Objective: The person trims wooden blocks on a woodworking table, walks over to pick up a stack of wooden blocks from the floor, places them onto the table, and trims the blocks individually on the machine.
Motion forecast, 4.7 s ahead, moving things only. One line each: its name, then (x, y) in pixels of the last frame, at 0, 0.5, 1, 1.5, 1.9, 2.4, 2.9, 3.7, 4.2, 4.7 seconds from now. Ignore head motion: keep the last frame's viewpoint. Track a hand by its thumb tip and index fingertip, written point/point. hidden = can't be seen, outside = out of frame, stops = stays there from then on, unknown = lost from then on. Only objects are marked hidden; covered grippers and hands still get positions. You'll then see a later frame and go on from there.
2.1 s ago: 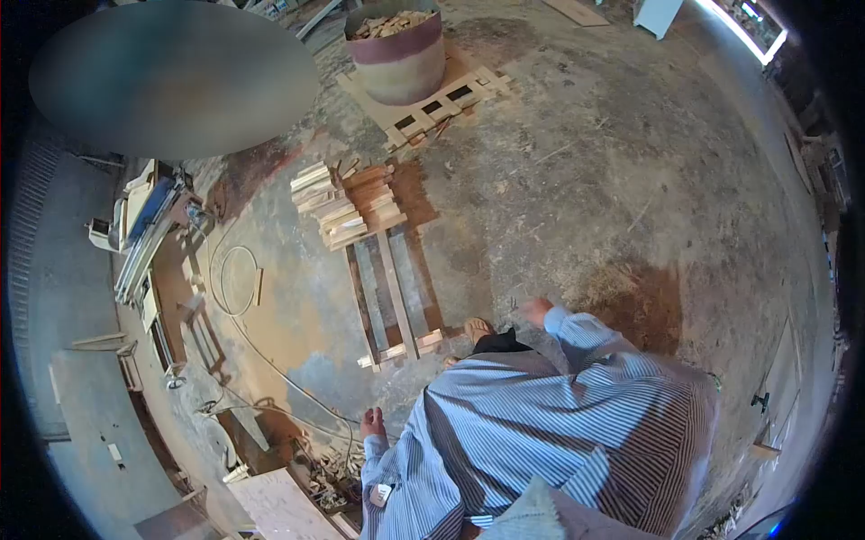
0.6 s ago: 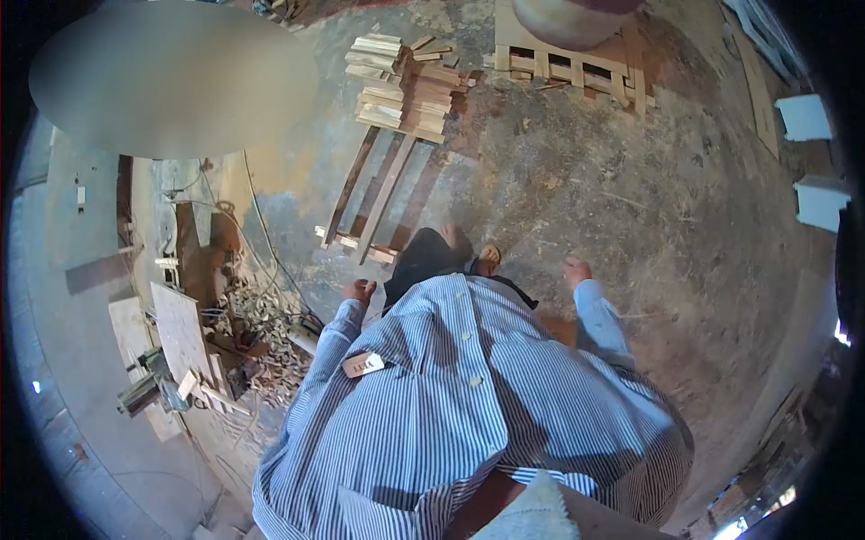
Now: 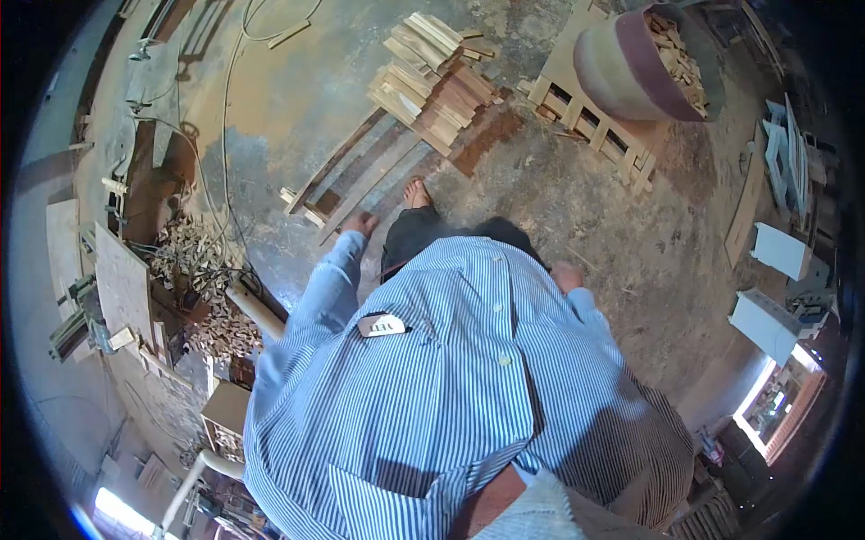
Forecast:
left hand: (380, 218)/(370, 217) (359, 196)/(348, 205) (416, 199)/(406, 211) (397, 166)/(384, 180) (395, 105)/(399, 123) (394, 52)/(403, 69) (399, 50)/(405, 55) (405, 46)/(408, 54) (405, 52)/(408, 61) (408, 58)/(413, 62)
right hand: (552, 272)/(551, 273) (570, 166)/(564, 170) (550, 86)/(552, 89) (524, 92)/(525, 98) (493, 34)/(493, 45) (451, 17)/(447, 29) (447, 21)/(446, 33) (442, 21)/(443, 37) stops

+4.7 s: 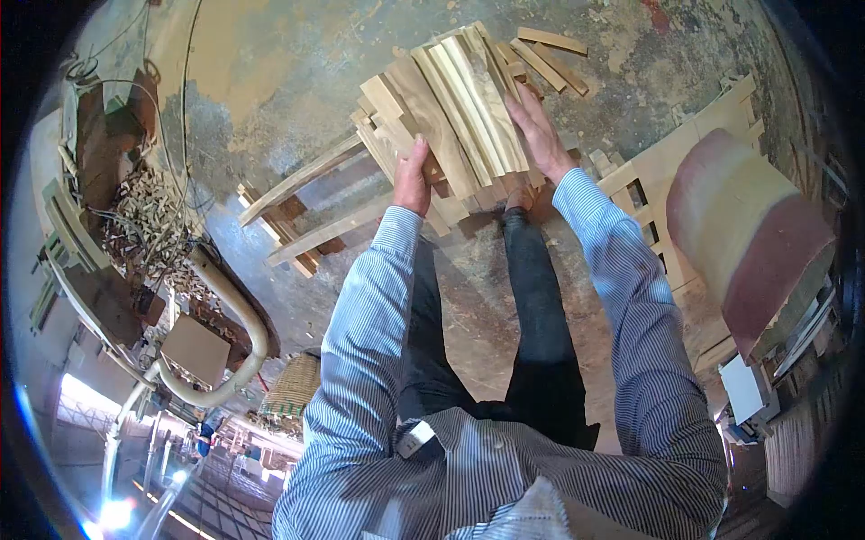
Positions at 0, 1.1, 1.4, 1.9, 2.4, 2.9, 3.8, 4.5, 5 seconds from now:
stack of wooden blocks: (453, 112) (431, 284) (352, 410) (339, 488) (330, 505) (299, 496) (197, 450) (114, 385) (64, 313)
left hand: (413, 135)/(427, 128) (395, 329)/(405, 287) (330, 435)/(339, 397) (346, 504)/(350, 479) (341, 521)/(340, 502) (311, 509)/(310, 490) (207, 460)/(207, 447) (121, 395)/(123, 383) (69, 329)/(74, 318)
right hand: (510, 101)/(518, 84) (500, 300)/(496, 256) (400, 464)/(401, 395) (345, 529)/(334, 490) (317, 522)/(316, 501) (286, 512)/(287, 494) (185, 464)/(183, 445) (103, 399)/(107, 385) (55, 324)/(60, 305)

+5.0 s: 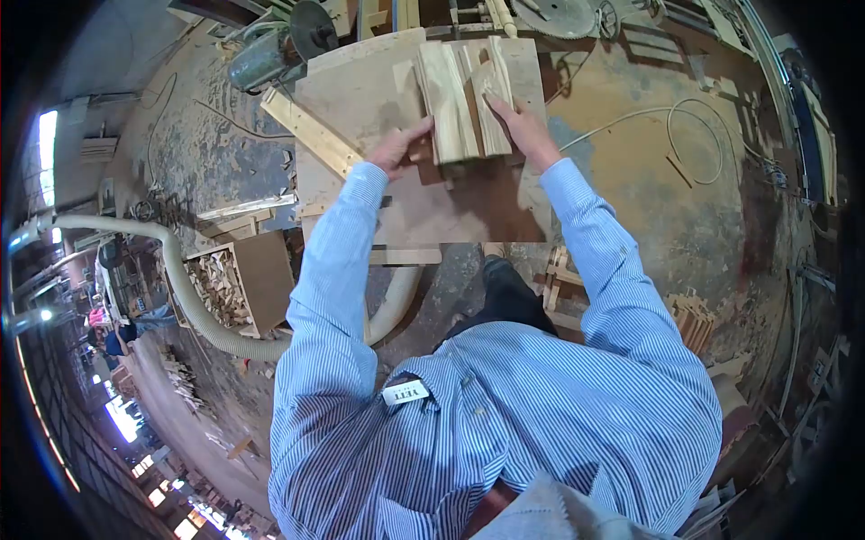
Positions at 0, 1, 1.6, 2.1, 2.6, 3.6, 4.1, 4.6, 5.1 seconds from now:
stack of wooden blocks: (462, 103) (459, 94) (452, 98) (435, 81) stops
sliding saw table with wooden handle: (422, 155) (422, 155) (422, 155) (422, 155) (422, 155) (422, 155) (400, 158) (396, 168) (387, 166)
left hand: (426, 118)/(433, 123) (381, 102)/(389, 101) (380, 128)/(375, 130) (355, 134)/(351, 112) (373, 134)/(365, 120) (342, 279)/(313, 275) (372, 325)/(353, 320) (370, 316)/(349, 309) (365, 287)/(347, 282)
right hand: (497, 98)/(499, 98) (528, 96)/(527, 94) (533, 102)/(536, 90) (540, 142)/(548, 128) (510, 201)/(516, 178) (447, 242)/(442, 220) (439, 265)/(435, 239) (438, 270)/(436, 242) (394, 246)/(396, 225)

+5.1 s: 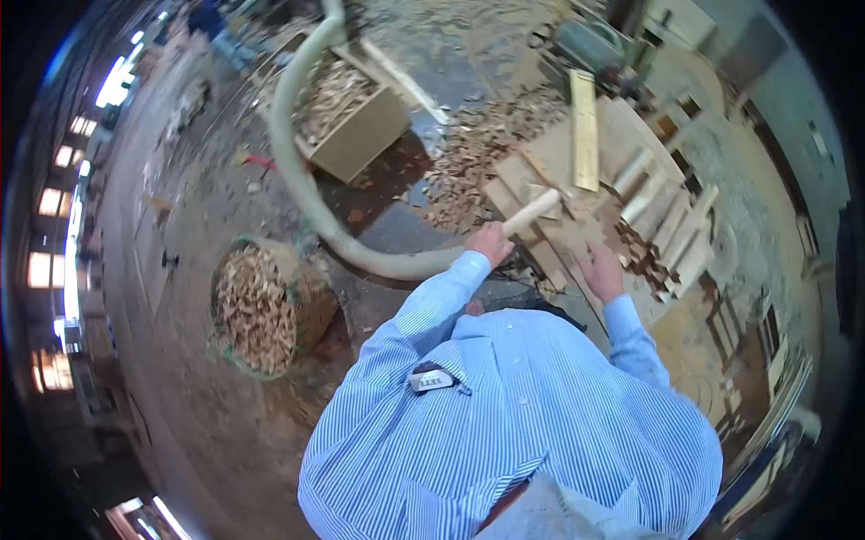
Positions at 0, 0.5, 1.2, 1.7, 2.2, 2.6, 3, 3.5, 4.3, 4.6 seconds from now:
short wooden block: hidden (613, 161) (610, 142) (607, 138) stops
left hand: (513, 248)/(501, 228) (511, 238)/(505, 229) (437, 292)/(433, 292) (496, 238)/(480, 218) (509, 244)/(493, 238) (496, 253)/(483, 242) (504, 242)/(499, 233) (508, 244)/(502, 234) stops
right hand: (578, 257)/(588, 247) (604, 166)/(614, 169) (599, 155)/(613, 154) (601, 152)/(611, 147) stops

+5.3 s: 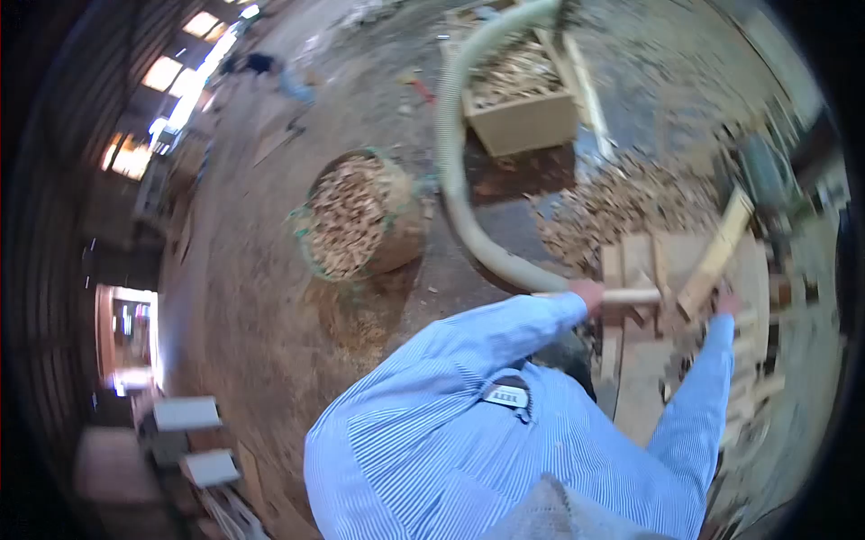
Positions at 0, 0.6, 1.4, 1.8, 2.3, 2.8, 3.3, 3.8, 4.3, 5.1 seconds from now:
sliding saw table with wooden handle: (683, 327) (684, 322) (691, 318) (711, 315) (735, 310) (718, 313) (692, 316) (691, 316) (716, 314) (726, 315)
short wooden block: (724, 281) (739, 256) (749, 241) (765, 239) (779, 242) (778, 252) (745, 243) (749, 232) (771, 233) (773, 240)
left hand: (596, 307)/(595, 299) (604, 307)/(600, 294) (611, 305)/(606, 293) (640, 303)/(635, 291) (671, 300)/(665, 288) (646, 302)/(641, 289) (609, 305)/(604, 293) (610, 303)/(603, 293) (646, 303)/(640, 290) (656, 301)/(653, 288)
right hand: (712, 284)/(720, 273) (735, 258)/(735, 260) (745, 247)/(743, 250) (761, 243)/(758, 249) (777, 244)/(776, 250) (774, 256)/(778, 259) (746, 251)/(744, 257) (749, 237)/(747, 242) (770, 237)/(769, 242) (765, 237)/(771, 246)

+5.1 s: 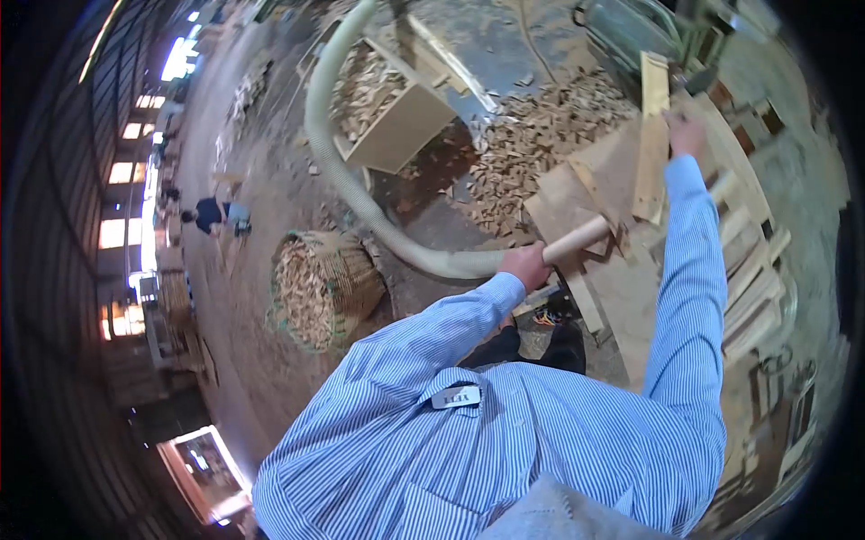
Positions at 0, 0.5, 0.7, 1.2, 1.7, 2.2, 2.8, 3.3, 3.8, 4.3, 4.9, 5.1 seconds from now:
sliding saw table with wooden handle: (649, 236) (600, 180) (612, 246) (601, 262) (598, 260) (599, 256) (638, 231) (671, 209) (655, 222) (625, 241) (652, 220) (668, 211)
short wooden block: (679, 108) (481, 101) hidden hidden hidden hidden hidden hidden hidden hidden hidden hidden
long pale wooden block: (722, 189) (722, 189) (722, 189) (677, 209) (635, 162) (632, 137) (656, 119) (678, 106) (671, 126) (648, 118) (667, 109) (675, 100)
left hand: (547, 268)/(540, 256) (514, 287)/(506, 276) (503, 291)/(497, 281) (493, 296)/(485, 284) (494, 296)/(484, 285) (497, 294)/(487, 283) (537, 268)/(524, 261) (573, 247)/(560, 238) (548, 261)/(535, 252) (519, 281)/(509, 270) (550, 260)/(540, 251) (568, 251)/(555, 240)
right hand: (665, 112)/(680, 116) (465, 116)/(480, 92) (496, 169)/(513, 147) (644, 225)/(659, 225) (625, 184)/(638, 183) (623, 152)/(634, 150) (656, 131)/(666, 130) (684, 115)/(692, 114) (673, 147)/(680, 148) (647, 133)/(654, 132) (674, 117)/(675, 117) (683, 109)/(687, 108)

